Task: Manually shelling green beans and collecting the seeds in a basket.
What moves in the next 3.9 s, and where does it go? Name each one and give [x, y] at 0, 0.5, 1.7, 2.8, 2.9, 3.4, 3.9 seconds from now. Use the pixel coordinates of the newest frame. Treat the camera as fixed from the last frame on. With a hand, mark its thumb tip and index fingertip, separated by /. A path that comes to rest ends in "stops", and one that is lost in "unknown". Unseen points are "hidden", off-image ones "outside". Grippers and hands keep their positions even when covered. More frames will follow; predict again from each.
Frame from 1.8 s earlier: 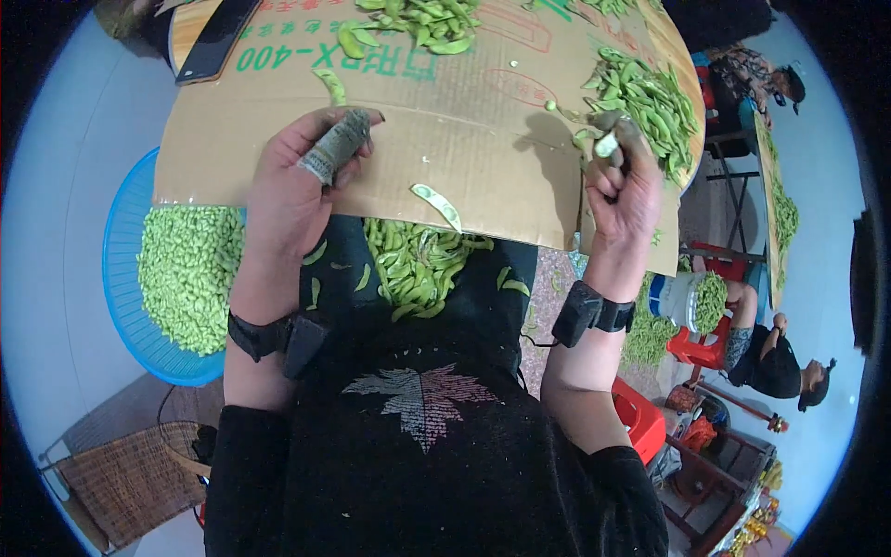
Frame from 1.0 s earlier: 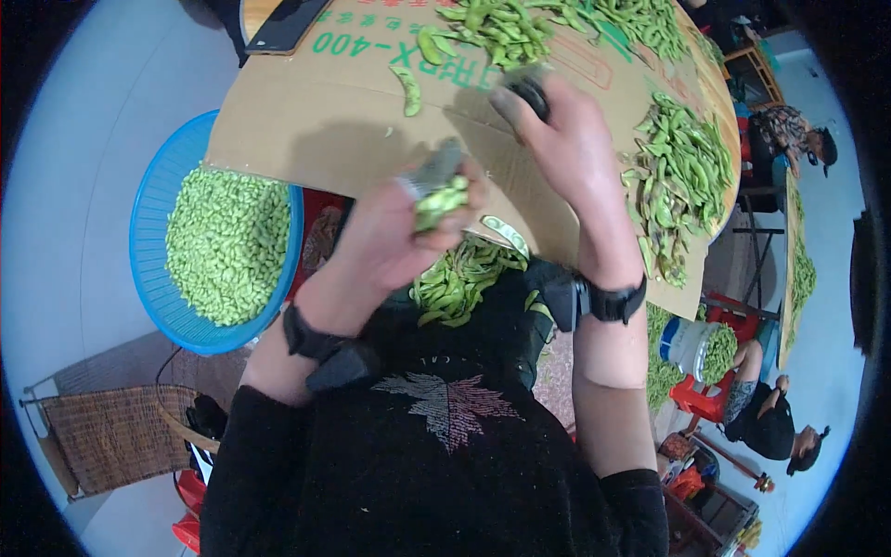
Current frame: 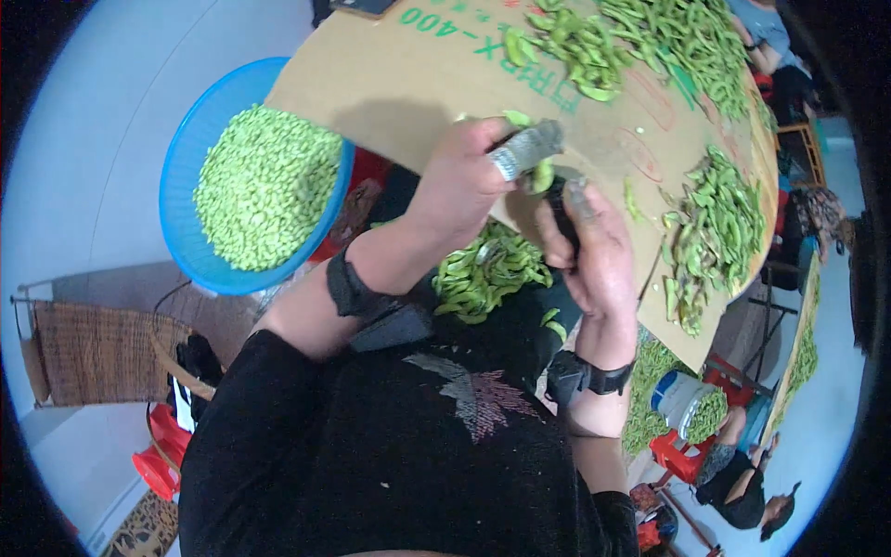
small black shelling tool: [560, 209] [552, 210] [614, 200] [639, 94] [612, 91] [626, 197] hidden
green bean pod: [535, 153] [555, 190] [576, 210] hidden hidden hidden hidden
left hand: [535, 163]/[552, 146] [546, 175]/[551, 188] [562, 228]/[589, 189] [481, 65]/[491, 56] [500, 87]/[515, 78] [564, 168]/[580, 152] [563, 162]/[569, 159]
right hand: [573, 183]/[548, 193] [556, 210]/[541, 220] [591, 201]/[596, 175] [615, 93]/[624, 95] [606, 95]/[614, 97] [610, 187]/[603, 193] [572, 198]/[557, 212]

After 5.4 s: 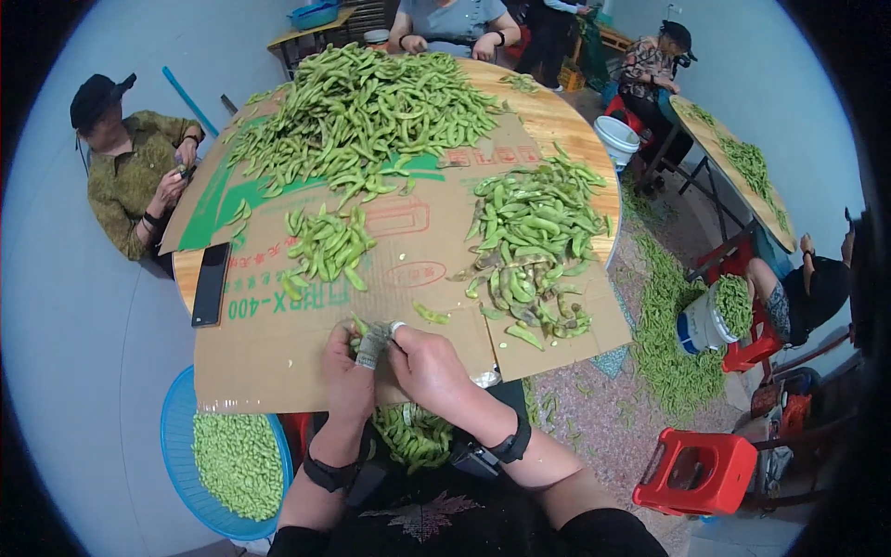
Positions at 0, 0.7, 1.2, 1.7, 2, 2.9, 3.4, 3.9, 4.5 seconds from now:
small black shelling tool: hidden [403, 341] [379, 322] [387, 303] [390, 323] hidden hidden [397, 269] [410, 348]
green bean pod: [362, 331] [379, 364] [369, 363] hidden hidden hidden hidden hidden hidden
green bean pod: [355, 277] [355, 277] [355, 277] [364, 309] [335, 353] [351, 353] [339, 323] [374, 350] [375, 350]
left hand: [377, 336]/[372, 329] [385, 373]/[381, 343] [337, 340]/[334, 327] [347, 340]/[344, 316] [352, 352]/[346, 335] [342, 345]/[348, 336] [344, 354]/[344, 335] [374, 358]/[371, 344] [352, 354]/[357, 340]
right hand: [394, 347]/[400, 344] [387, 346]/[382, 329] [367, 342]/[361, 339] [383, 309]/[391, 306] [367, 330]/[372, 333] [362, 343]/[356, 356] [367, 321]/[366, 335] [379, 275]/[389, 264] [387, 360]/[390, 339]

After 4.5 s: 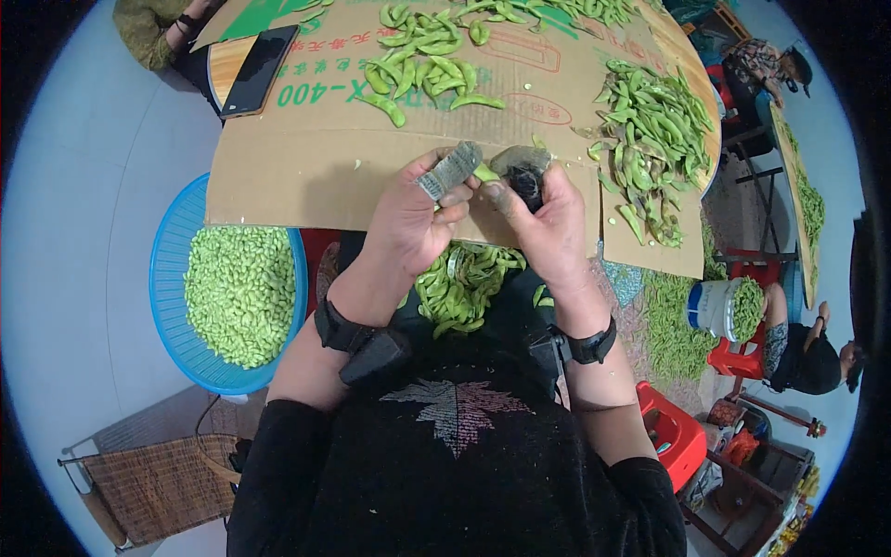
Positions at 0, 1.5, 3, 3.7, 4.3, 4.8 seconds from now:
small black shelling tool: [525, 185] hidden hidden [506, 214] [502, 209] [514, 195]
green bean pod: [484, 173] [485, 188] [451, 163] [470, 169] [472, 174] [465, 162]
left hand: [457, 169]/[466, 154] [480, 174]/[488, 155] [432, 149]/[445, 132] [462, 173]/[464, 151] [471, 175]/[481, 170] [475, 189]/[469, 179]
right hand: [492, 190]/[502, 167] [506, 178]/[493, 190] [473, 166]/[476, 180] [495, 177]/[479, 188] [500, 185]/[483, 197] [499, 192]/[499, 202]

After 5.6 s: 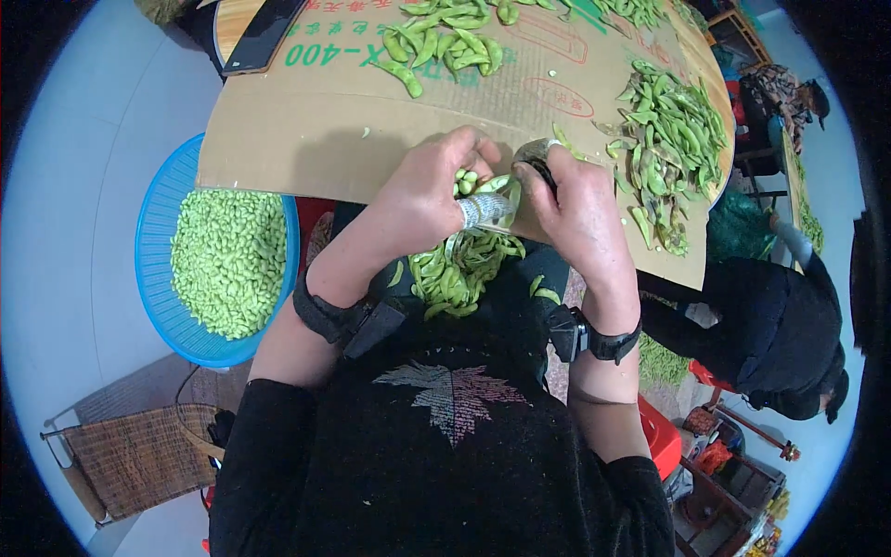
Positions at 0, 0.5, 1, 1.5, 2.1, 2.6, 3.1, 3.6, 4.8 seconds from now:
small black shelling tool: [540, 174] [508, 164] [437, 211] [455, 202] [476, 191] [498, 199] [505, 175] [512, 153] [532, 107]
green bean pod: [501, 189] [479, 193] [426, 273] hidden hidden hidden hidden hidden hidden
green bean pod: [404, 77] [404, 77] [404, 77] [416, 65] [425, 137] [453, 148] [461, 147] [469, 167] hidden
left hand: [493, 205]/[491, 158] [437, 190]/[462, 161] [236, 197]/[248, 176] [289, 176]/[283, 143] [436, 133]/[432, 133] [456, 147]/[459, 154] [467, 164]/[477, 143] [473, 182]/[496, 124] [483, 159]/[490, 102]
right hand: [525, 174]/[544, 174] [485, 165]/[515, 173] [422, 205]/[429, 195] [441, 74]/[449, 72] [477, 159]/[458, 182] [487, 164]/[466, 177] [502, 166]/[484, 168] [493, 159]/[497, 122] [514, 113]/[520, 119]

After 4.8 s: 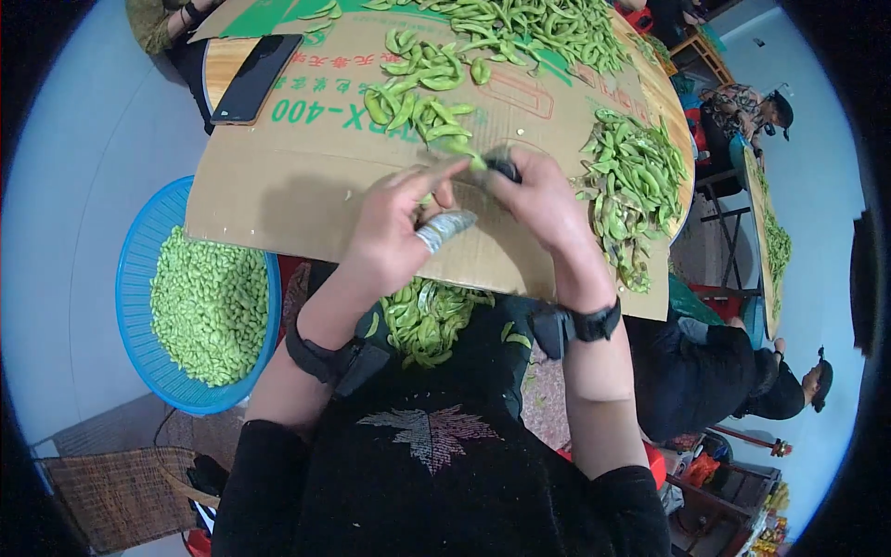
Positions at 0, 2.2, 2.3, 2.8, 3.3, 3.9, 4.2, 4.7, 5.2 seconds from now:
small black shelling tool: [503, 168] hidden [548, 212] [518, 221] [476, 216] [480, 201] [482, 193] [475, 218] hidden
green bean pod: [464, 152] [484, 212] [494, 216] [495, 263] [472, 362] hidden hidden hidden hidden
green bean pod: hidden hidden hidden hidden hidden [456, 168] [451, 180] [440, 203] [462, 224]
handful of shelled beans: hidden hidden [460, 226] hidden hidden hidden [407, 195] hidden hidden
left hand: [458, 221]/[465, 167] [481, 219]/[481, 170] [485, 227]/[477, 162] [481, 276]/[507, 235] [380, 200]/[385, 182] [423, 198]/[451, 162] [419, 199]/[433, 176] [415, 195]/[424, 175] [435, 203]/[443, 183]
right hand: [486, 175]/[491, 179] [509, 214]/[506, 206] [524, 201]/[531, 178] [501, 222]/[503, 186] [463, 213]/[464, 208] [475, 188]/[478, 189] [474, 204]/[481, 202] [460, 217]/[462, 232] [480, 230]/[473, 251]

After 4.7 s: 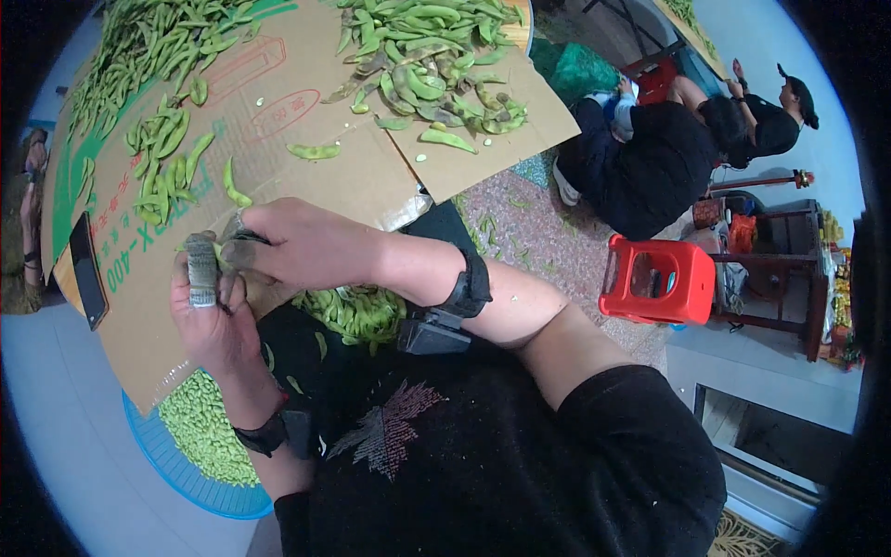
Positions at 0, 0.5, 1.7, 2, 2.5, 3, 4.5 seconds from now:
small black shelling tool: [251, 237] hidden [286, 194] [272, 193] [262, 176] hidden hidden
green bean pod: [219, 255] [249, 251] [276, 246] [281, 248] hidden hidden hidden
green bean pod: [232, 185] [232, 185] [232, 185] [232, 185] [241, 209] [206, 230] [221, 235]
handful of shelled beans: hidden hidden hidden [251, 262] hidden hidden [225, 265]
left hand: [203, 266]/[195, 245] [217, 257]/[215, 231] [283, 267]/[246, 215] [272, 266]/[252, 245] [223, 275]/[211, 241] [205, 280]/[189, 258] [249, 242]/[232, 228]
right hand: [232, 256]/[256, 256] [261, 244]/[275, 263] [274, 221]/[261, 207] [265, 205]/[255, 196] [249, 196]/[258, 175] [232, 214]/[236, 197] [273, 229]/[272, 240]

